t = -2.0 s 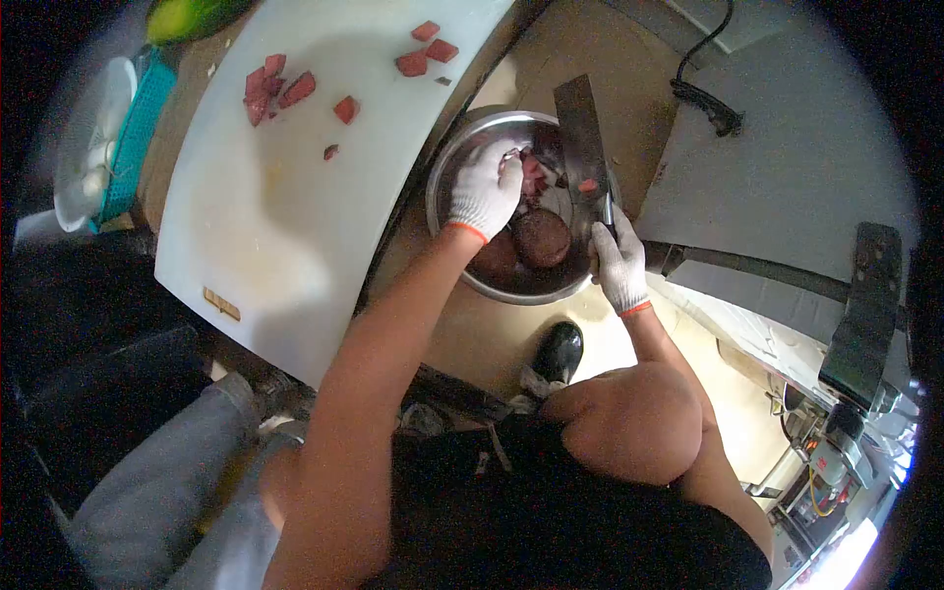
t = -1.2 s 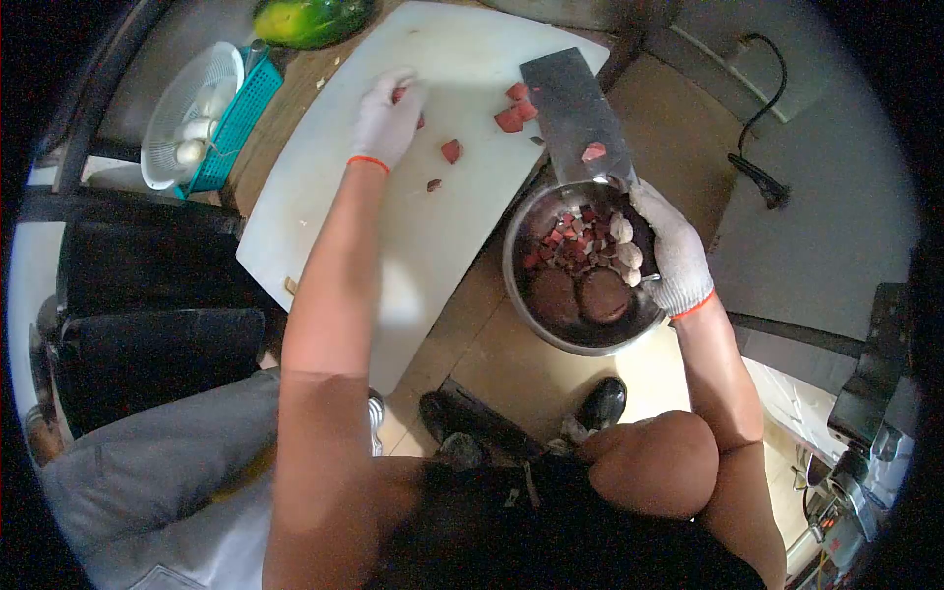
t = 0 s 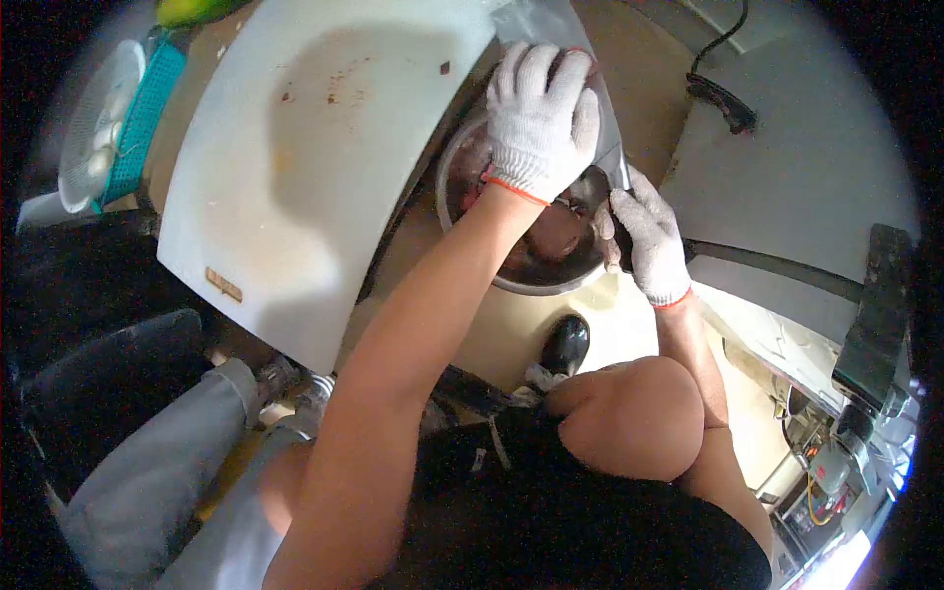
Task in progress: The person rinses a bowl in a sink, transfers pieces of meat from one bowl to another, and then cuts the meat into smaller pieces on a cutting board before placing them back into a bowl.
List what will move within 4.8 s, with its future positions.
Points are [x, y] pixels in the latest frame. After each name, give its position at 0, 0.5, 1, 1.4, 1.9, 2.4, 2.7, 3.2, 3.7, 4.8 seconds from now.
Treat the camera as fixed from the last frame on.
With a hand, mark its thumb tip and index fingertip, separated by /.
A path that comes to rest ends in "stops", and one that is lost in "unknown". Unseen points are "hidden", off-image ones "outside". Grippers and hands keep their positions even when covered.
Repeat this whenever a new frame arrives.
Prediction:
steel cleaver: [593, 96] [614, 110] [624, 111] [616, 113] [643, 87] [567, 19] [504, 20] [478, 15] [426, 43] [381, 187]
round dark red meat block: [555, 233] [562, 232] [565, 231] [557, 247] [568, 228] [342, 6] [360, 60] [379, 71] [370, 69] [356, 88]
handful of diced red meat: [568, 66] [523, 156] hidden hidden hidden hidden hidden hidden hidden hidden
left hand: [584, 91]/[576, 59] [565, 253]/[580, 217] [558, 248]/[573, 203] [541, 264]/[566, 223] [544, 195]/[576, 203] [381, 23]/[363, 15] [379, 30]/[331, 3] [374, 33]/[323, 19] [366, 31]/[321, 17] [365, 27]/[334, 21]
right hand: [611, 185]/[590, 165] [628, 197]/[618, 204] [634, 195]/[626, 201] [630, 193]/[621, 196] [654, 175]/[643, 176] [633, 110]/[597, 116] [578, 93]/[549, 101] [537, 77]/[510, 87] [479, 99]/[462, 122] [457, 232]/[459, 256]

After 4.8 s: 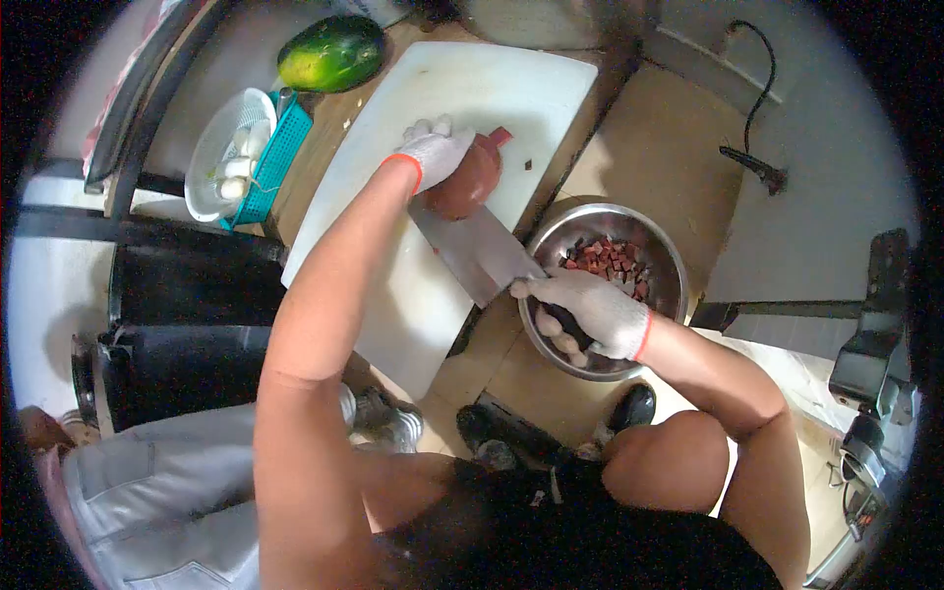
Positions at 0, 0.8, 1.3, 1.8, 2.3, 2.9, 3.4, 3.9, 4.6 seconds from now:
steel cleaver: [479, 251] [483, 277] [463, 120] [397, 126] [389, 178] [497, 144] [524, 211] [440, 162] [385, 141]
round dark red meat block: [463, 177] [465, 165] [456, 164] [429, 178] [425, 182] [424, 179] [455, 173] [423, 170] [413, 179]
left hand: [467, 127]/[442, 116] [485, 169]/[448, 125] [467, 194]/[430, 140] [438, 236]/[408, 190] [428, 237]/[404, 203] [435, 199]/[412, 150] [469, 169]/[467, 141] [397, 141]/[391, 156] [399, 196]/[375, 175]
right hand: [526, 283]/[528, 302] [566, 313]/[555, 321] [548, 221]/[546, 186] [467, 211]/[470, 163] [458, 237]/[455, 193] [570, 225]/[562, 211] [584, 273]/[563, 274] [495, 228]/[491, 223] [456, 224]/[459, 186]

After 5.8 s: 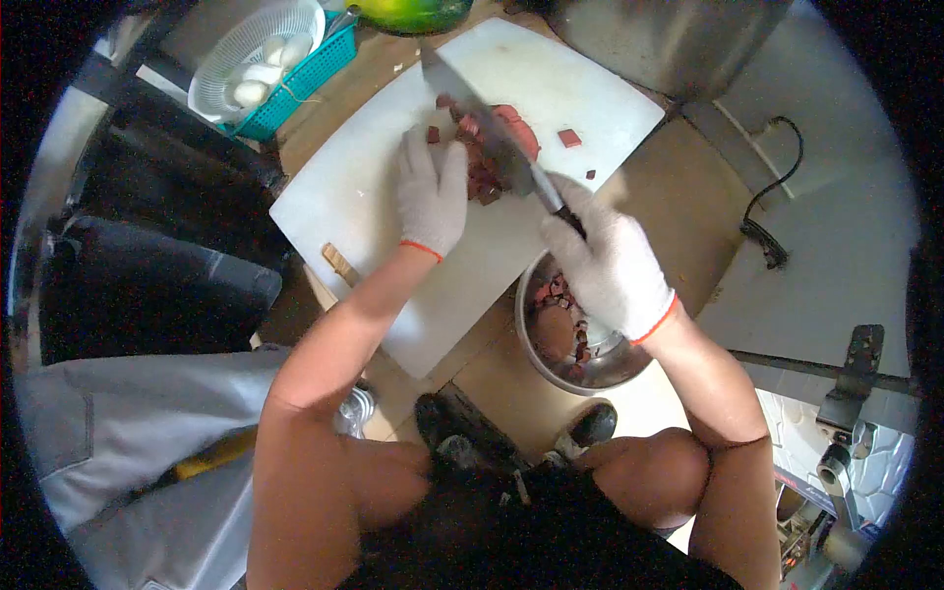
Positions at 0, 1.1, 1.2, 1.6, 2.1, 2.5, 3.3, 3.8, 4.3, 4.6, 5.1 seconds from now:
steel cleaver: [490, 133] [649, 246] [679, 264] [675, 262] [654, 186] [584, 171] [665, 268] [663, 257] [671, 257] [677, 259] [692, 255]
round dark red meat block: [493, 152] [637, 180] [669, 200] [630, 288] [631, 286] hidden hidden hidden hidden hidden hidden
round dark red meat block: [553, 332] [553, 332] [553, 332] [553, 332] [553, 332] [553, 332] [545, 330] [539, 329] [557, 345] [567, 361] [610, 345]
handful of red meat scraps: hidden hidden [538, 144] [538, 144] [538, 144] [521, 129] hidden hidden hidden hidden hidden
left hand: [461, 155]/[415, 131] [639, 183]/[615, 124] [677, 216]/[655, 155] [643, 285]/[628, 245] [515, 154]/[480, 138] [554, 130]/[510, 110] [641, 249]/[641, 229] [577, 344]/[559, 303] [583, 345]/[567, 302] [594, 344]/[576, 335] [613, 308]/[634, 325]
right hand: [550, 228]/[548, 205] [666, 282]/[646, 268] [686, 308]/[671, 286] [682, 341]/[680, 322] [693, 252]/[666, 243] [624, 218]/[604, 222] [684, 348]/[673, 329] [678, 331]/[667, 317] [686, 327]/[674, 315] [689, 324]/[677, 312] [696, 323]/[685, 314]

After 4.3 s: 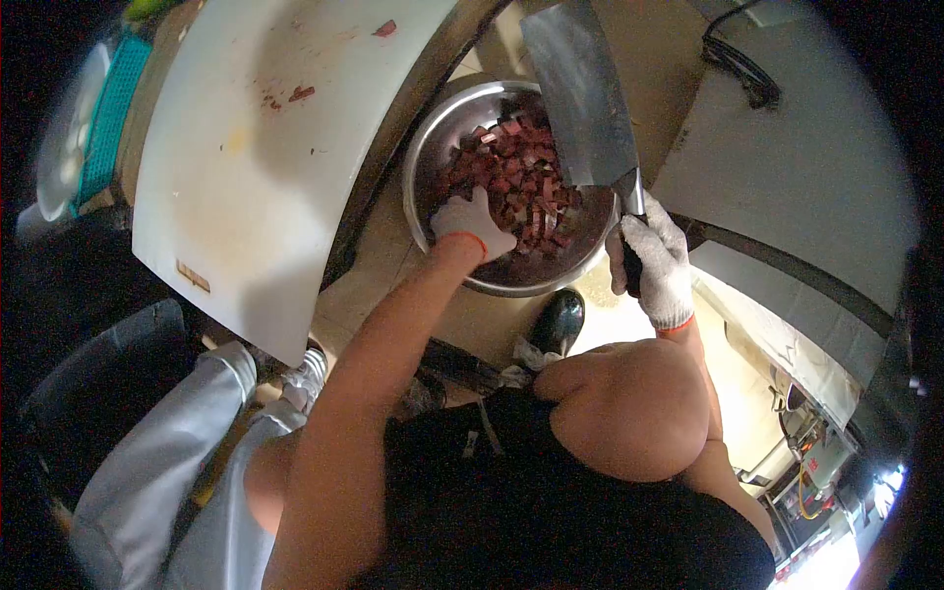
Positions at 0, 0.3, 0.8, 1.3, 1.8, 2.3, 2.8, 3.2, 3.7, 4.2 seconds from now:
steel cleaver: [584, 103] [594, 105] [620, 96] outside [180, 43] [123, 111] hidden [99, 114] [100, 161] [234, 4]
round dark red meat block: [479, 243] [501, 257] [534, 244] [158, 70] [142, 137] [111, 187] [108, 193] [106, 203] [120, 180] [134, 157]
left hand: [506, 240]/[474, 189] [522, 233]/[502, 222] [511, 198]/[556, 211] [228, 13]/[264, 5] [239, 152]/[189, 108] [222, 173]/[192, 139] [209, 174]/[190, 148] [206, 176]/[189, 158] [208, 174]/[199, 155] [202, 142]/[182, 85]
right hand: [631, 214]/[611, 193] [636, 210]/[616, 187] [648, 206]/[628, 189] [590, 116]/[561, 73] [304, 118]/[298, 42] [212, 192]/[210, 109] [146, 193]/[155, 93] [181, 192]/[173, 111] [181, 220]/[171, 153] [350, 86]/[350, 69]

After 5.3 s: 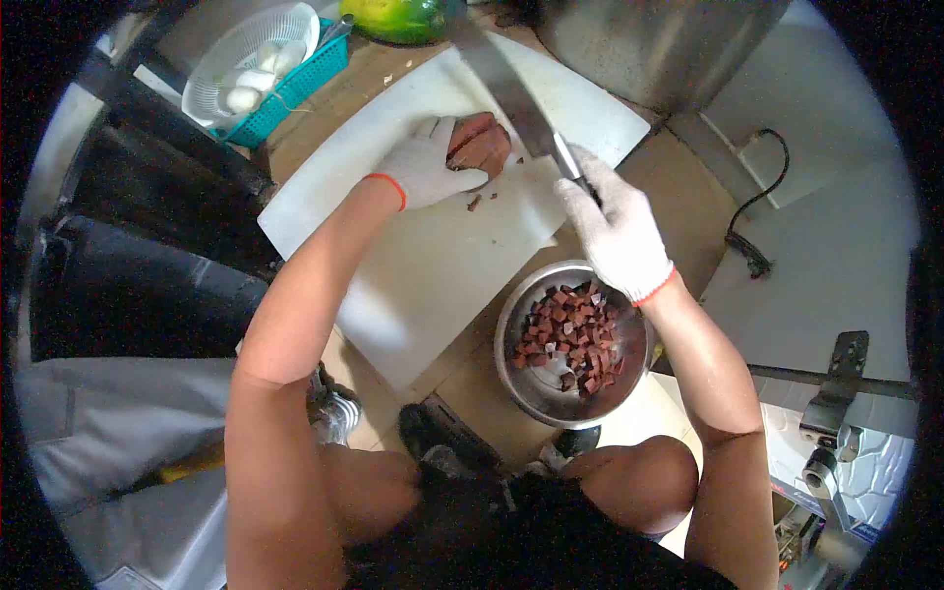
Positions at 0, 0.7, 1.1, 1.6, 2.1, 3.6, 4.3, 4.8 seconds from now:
steel cleaver: [509, 91] [479, 141] [465, 141] [447, 167] [589, 161] [643, 271] [684, 240] [579, 186]
round dark red meat block: [476, 146] [459, 153] [461, 157] [466, 159] [490, 157] [580, 314] stops
left hand: [485, 176]/[452, 122] [455, 172]/[428, 136] [448, 171]/[427, 144] [379, 147]/[379, 139] [488, 136]/[466, 110] [637, 367]/[651, 314] [601, 343]/[617, 315] [272, 73]/[258, 78]
right hand: [567, 185]/[568, 154] [529, 191]/[530, 155] [518, 211]/[511, 182] [509, 230]/[504, 199] [633, 220]/[614, 224] [657, 371]/[655, 342] [675, 336]/[672, 308] [637, 286]/[627, 254]

